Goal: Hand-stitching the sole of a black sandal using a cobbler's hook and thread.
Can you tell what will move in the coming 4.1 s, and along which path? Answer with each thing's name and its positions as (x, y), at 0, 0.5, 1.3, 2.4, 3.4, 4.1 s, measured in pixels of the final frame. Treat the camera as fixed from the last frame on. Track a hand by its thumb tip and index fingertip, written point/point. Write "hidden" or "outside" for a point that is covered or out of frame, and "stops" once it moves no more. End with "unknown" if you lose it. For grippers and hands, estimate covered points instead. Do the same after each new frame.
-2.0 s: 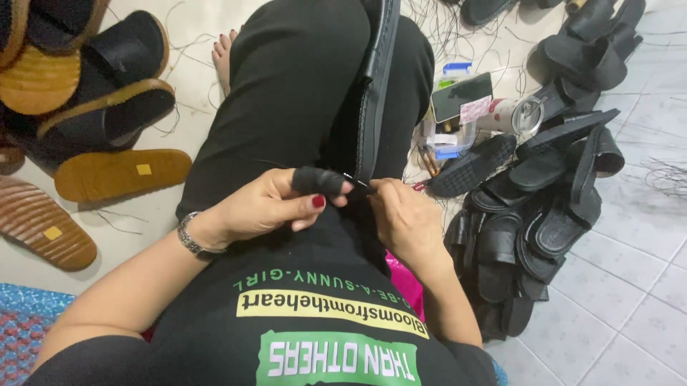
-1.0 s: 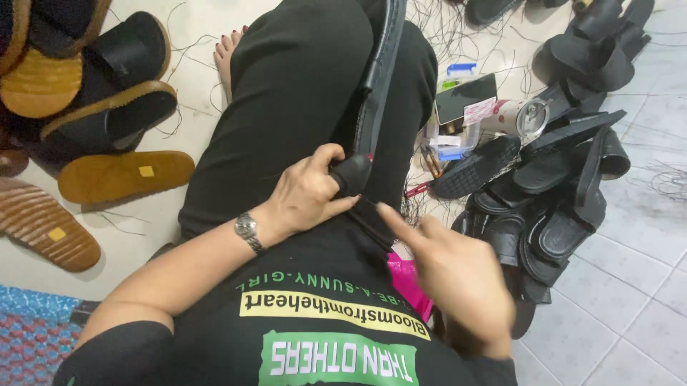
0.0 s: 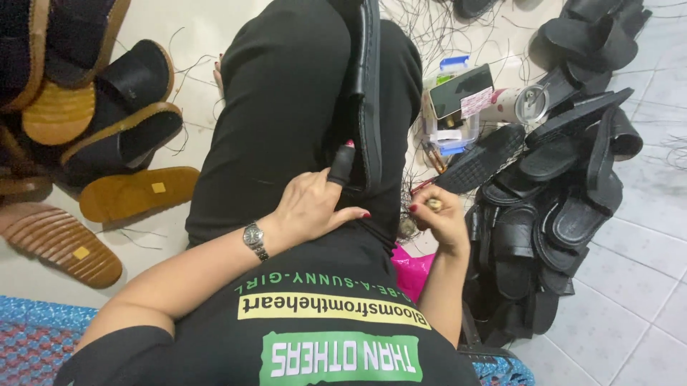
black slide sandal: (368, 96) (334, 112) (322, 133) (322, 136) (319, 134) (320, 141)
cobbler's hook awl: (433, 204) (424, 221) (319, 207) (299, 199) (318, 206) (341, 226)
black stitching thread: hidden hidden hidden hidden (292, 204) (315, 215)
left hand: (364, 216)/(340, 177) (333, 201)/(299, 196) (313, 213)/(284, 211) (309, 218)/(285, 208) (277, 210)/(277, 195) (290, 207)/(267, 209)
right hand: (411, 207)/(418, 210) (428, 224)/(427, 195) (337, 219)/(315, 199) (306, 202)/(289, 182) (316, 210)/(312, 190) (358, 242)/(339, 216)

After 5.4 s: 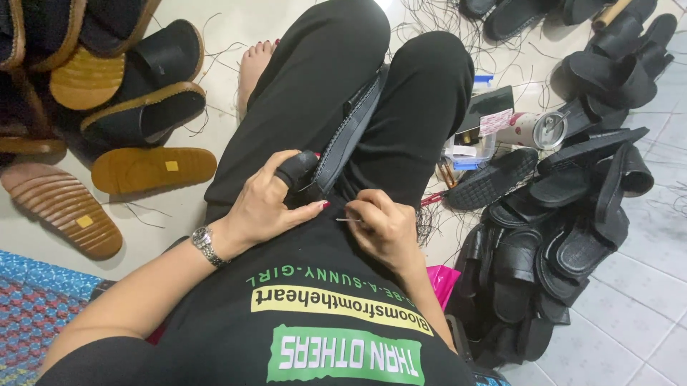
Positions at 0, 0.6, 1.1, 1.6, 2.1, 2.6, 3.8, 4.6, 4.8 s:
cobbler's hook awl: (354, 221) (373, 215) (364, 218) (563, 275) (430, 245) (382, 206) (323, 182) (334, 185) (334, 185)
black stitching thread: (326, 197) (338, 200) (338, 209) (356, 215) (376, 221) hidden hidden (305, 170) (310, 182)
left hand: (323, 202)/(309, 159) (324, 203)/(311, 158) (330, 207)/(319, 169) (324, 197)/(327, 160) (326, 214)/(328, 207) (303, 176)/(266, 181) (320, 197)/(293, 191) (292, 170)/(300, 161) (299, 191)/(302, 178)
right hand: (347, 210)/(348, 209) (353, 213)/(352, 200) (351, 219)/(350, 210) (623, 293)/(635, 271) (393, 251)/(396, 252) (377, 215)/(379, 179) (329, 187)/(314, 156) (336, 188)/(328, 150) (335, 188)/(330, 150)

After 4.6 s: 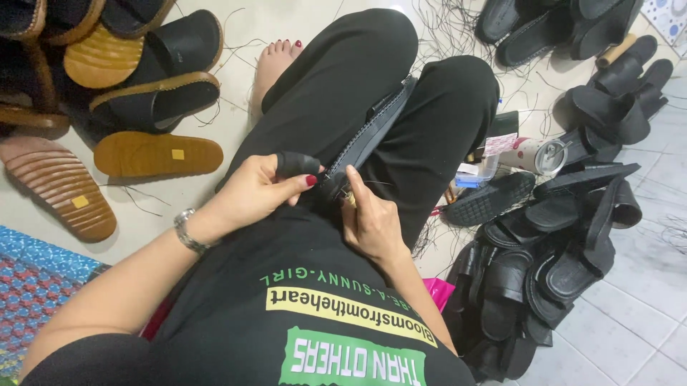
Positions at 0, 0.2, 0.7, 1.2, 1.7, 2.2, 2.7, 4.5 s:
black slide sandal: (368, 134) (368, 134) (370, 143) (371, 140) (366, 141) (363, 144) (422, 177) (490, 133)
cobbler's hook awl: (349, 197) (349, 197) (355, 214) (352, 203) (363, 212) (580, 299) (503, 195) (566, 199)
black stitching thread: (322, 180) (326, 193) (341, 191) (355, 189) (348, 199) (362, 191) hidden (472, 164)
left hand: (310, 179)/(318, 171) (314, 200)/(318, 187) (339, 213)/(305, 208) (335, 204)/(304, 205) (326, 193)/(312, 197) (323, 191)/(320, 155) (302, 244)/(324, 221) (99, 7)/outside
right hand: (350, 200)/(347, 163) (348, 200)/(349, 163) (359, 226)/(357, 199) (368, 231)/(357, 202) (372, 225)/(361, 212) (651, 309)/(683, 300) (494, 182)/(476, 186) (553, 162)/(574, 140)

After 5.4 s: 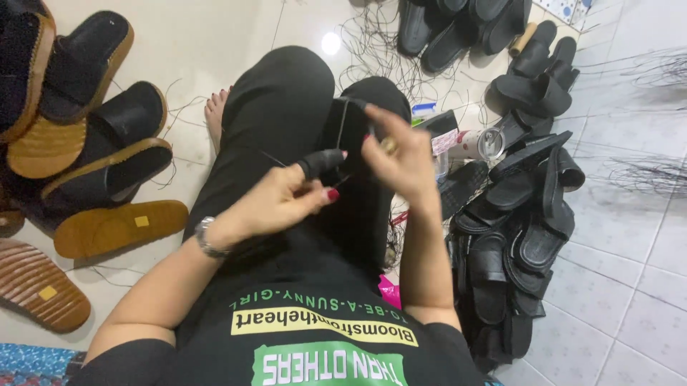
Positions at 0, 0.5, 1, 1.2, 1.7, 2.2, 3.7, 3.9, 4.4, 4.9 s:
black slide sandal: (354, 139) (350, 142) (354, 141) (352, 138) (352, 138) (352, 138) (344, 152) (346, 153) (346, 153) (343, 147)
cobbler's hook awl: (386, 144) (391, 178) (370, 185) (366, 188) (332, 268) (380, 197) (380, 195) (380, 196) (360, 184) (352, 188)
black stitching thread: (339, 180) (340, 176) (340, 172) (339, 170) (339, 227) (300, 175) hidden hidden (341, 192) (336, 186)
left hand: (330, 190)/(334, 183) (351, 185)/(339, 183) (337, 195)/(336, 181) (332, 184)/(332, 173) (324, 188)/(345, 152) (179, 106)/(140, 115) (343, 187)/(330, 173) (343, 191)/(327, 175) (341, 189)/(324, 166) (340, 200)/(319, 174)
right hand: (367, 143)/(366, 110) (392, 183)/(380, 154) (367, 200)/(368, 189) (374, 198)/(371, 189) (349, 276)/(340, 254) (397, 212)/(384, 187) (383, 204)/(368, 183) (381, 204)/(365, 185) (375, 199)/(360, 180) (361, 204)/(356, 187)

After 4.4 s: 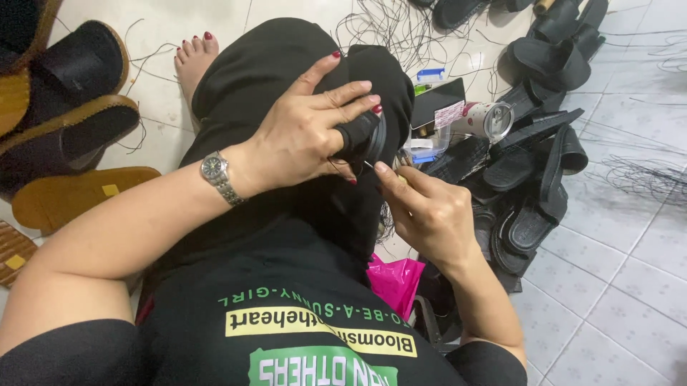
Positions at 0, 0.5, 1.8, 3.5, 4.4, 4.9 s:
black slide sandal: (371, 139) (369, 131) (365, 137) (356, 132) stops
cobbler's hook awl: (378, 169) (368, 174) (405, 217) (590, 270) (385, 200) (375, 188)
black stitching thread: (354, 175) (349, 169) (367, 204) (308, 148) (346, 185) (303, 155)
left hand: (354, 172)/(336, 144) (353, 186)/(330, 154) (335, 191)/(354, 173) (61, 14)/(28, 22) (334, 139)/(347, 149) (41, 35)/(12, 47)
right hand: (393, 187)/(380, 166) (377, 192)/(374, 173) (429, 258)/(405, 205) (631, 271)/(624, 271) (357, 190)/(355, 194) (395, 211)/(380, 180)

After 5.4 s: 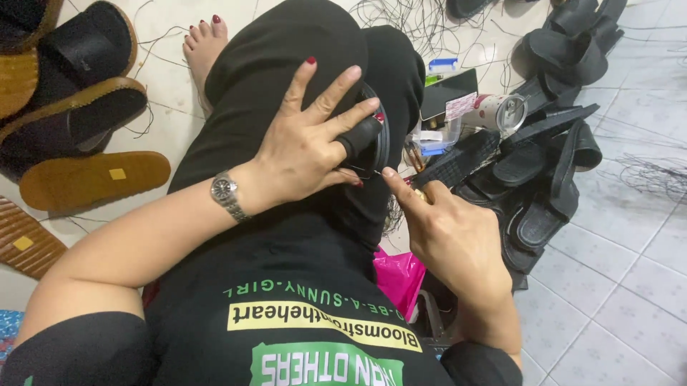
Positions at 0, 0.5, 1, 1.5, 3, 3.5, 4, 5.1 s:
cobbler's hook awl: (392, 180) (385, 173) (380, 174) (372, 186) (415, 222) (356, 215) (565, 223) (385, 235)
black stitching thread: (360, 172) (356, 177) (353, 182) (349, 188) (374, 205) (346, 199) (320, 164) (335, 193)
left hand: (358, 177)/(342, 152) (358, 170)/(347, 147) (356, 170)/(342, 149) (339, 201)/(323, 194) (366, 193)/(371, 160) (339, 230)/(341, 214) (201, 94)/(189, 79) (199, 126)/(231, 125)
right hand: (414, 203)/(392, 169) (403, 197)/(386, 171) (398, 194)/(387, 167) (388, 219)/(378, 192) (388, 224)/(387, 225) (350, 213)/(345, 204) (581, 216)/(595, 227) (397, 264)/(379, 234)

